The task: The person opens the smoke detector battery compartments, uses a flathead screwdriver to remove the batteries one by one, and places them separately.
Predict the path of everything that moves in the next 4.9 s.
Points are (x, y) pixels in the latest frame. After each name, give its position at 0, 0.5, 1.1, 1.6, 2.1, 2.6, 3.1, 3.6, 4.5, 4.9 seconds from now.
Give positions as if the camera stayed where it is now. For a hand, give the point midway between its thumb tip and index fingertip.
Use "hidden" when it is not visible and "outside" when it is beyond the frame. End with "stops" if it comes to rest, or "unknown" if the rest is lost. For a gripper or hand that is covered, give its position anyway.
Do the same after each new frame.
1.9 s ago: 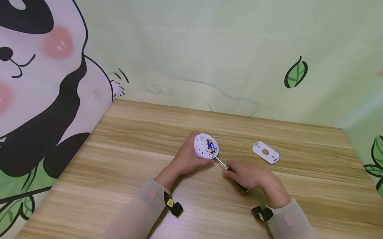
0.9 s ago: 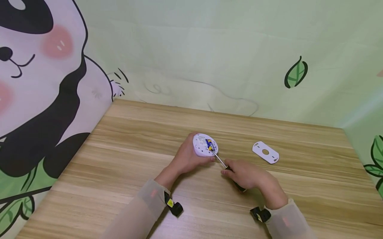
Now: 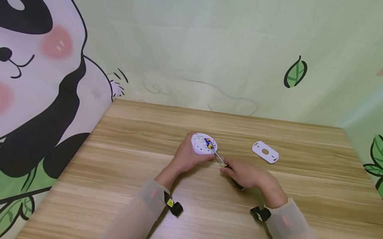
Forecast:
black and yellow flathead screwdriver: (228, 168) (229, 166) (231, 166) (233, 162) (235, 158) (238, 153) (242, 153) (243, 154) (242, 160) (243, 161)
right hand: (220, 166) (220, 165) (222, 166) (225, 163) (226, 159) (230, 153) (234, 151) (236, 153) (236, 158) (235, 160)

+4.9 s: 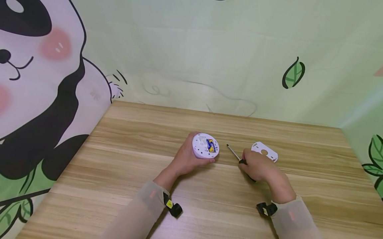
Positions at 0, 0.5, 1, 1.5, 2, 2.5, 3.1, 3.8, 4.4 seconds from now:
round white smoke detector: (206, 146) (207, 147) (207, 148) (208, 149) (209, 150) (210, 153) (210, 155) stops
black and yellow flathead screwdriver: (242, 161) (241, 162) (241, 162) (230, 149) stops
blue and yellow battery: (209, 146) (210, 147) (211, 148) (212, 149) (213, 151) (214, 153) (216, 156) stops
left hand: (204, 145) (205, 145) (205, 146) (206, 147) (207, 149) (208, 151) (209, 153) stops
right hand: (235, 160) (235, 161) (234, 160) (229, 155) (219, 157) (215, 159) (213, 161) stops

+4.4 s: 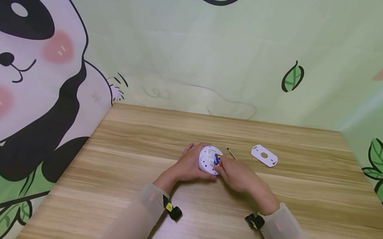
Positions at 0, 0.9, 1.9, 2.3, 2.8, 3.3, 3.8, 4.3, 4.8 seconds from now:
blue and yellow battery: (217, 159) (222, 158) (234, 149) (244, 144) (250, 144) (260, 141) (269, 142) (272, 146) (273, 149)
right hand: (214, 165) (221, 160) (232, 152) (240, 147) (246, 145) (255, 143) (264, 143) (268, 146) (270, 147)

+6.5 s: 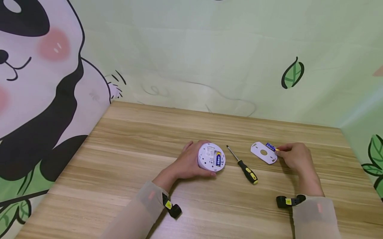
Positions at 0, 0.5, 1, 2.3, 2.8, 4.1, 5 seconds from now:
right hand: (268, 148) (269, 149) (269, 148) (268, 147) (269, 145) (256, 143) (236, 161)

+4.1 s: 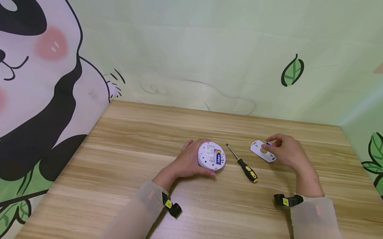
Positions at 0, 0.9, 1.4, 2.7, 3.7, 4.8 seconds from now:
round white smoke detector: (211, 156) (211, 156) (211, 154) (205, 146) stops
black and yellow flathead screwdriver: (242, 163) (242, 163) (242, 163) (244, 150) (241, 157) (234, 166)
left hand: (209, 155) (209, 154) (208, 153) (203, 145) stops
right hand: (256, 142) (236, 159) (236, 162) (235, 150) (230, 156) (226, 166)

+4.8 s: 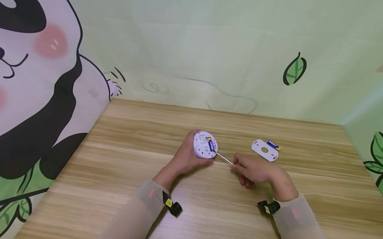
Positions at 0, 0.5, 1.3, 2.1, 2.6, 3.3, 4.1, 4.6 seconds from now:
black and yellow flathead screwdriver: (235, 165) (234, 166) (236, 157) (240, 155) stops
right hand: (227, 165) (226, 165) (228, 159) (232, 155) stops

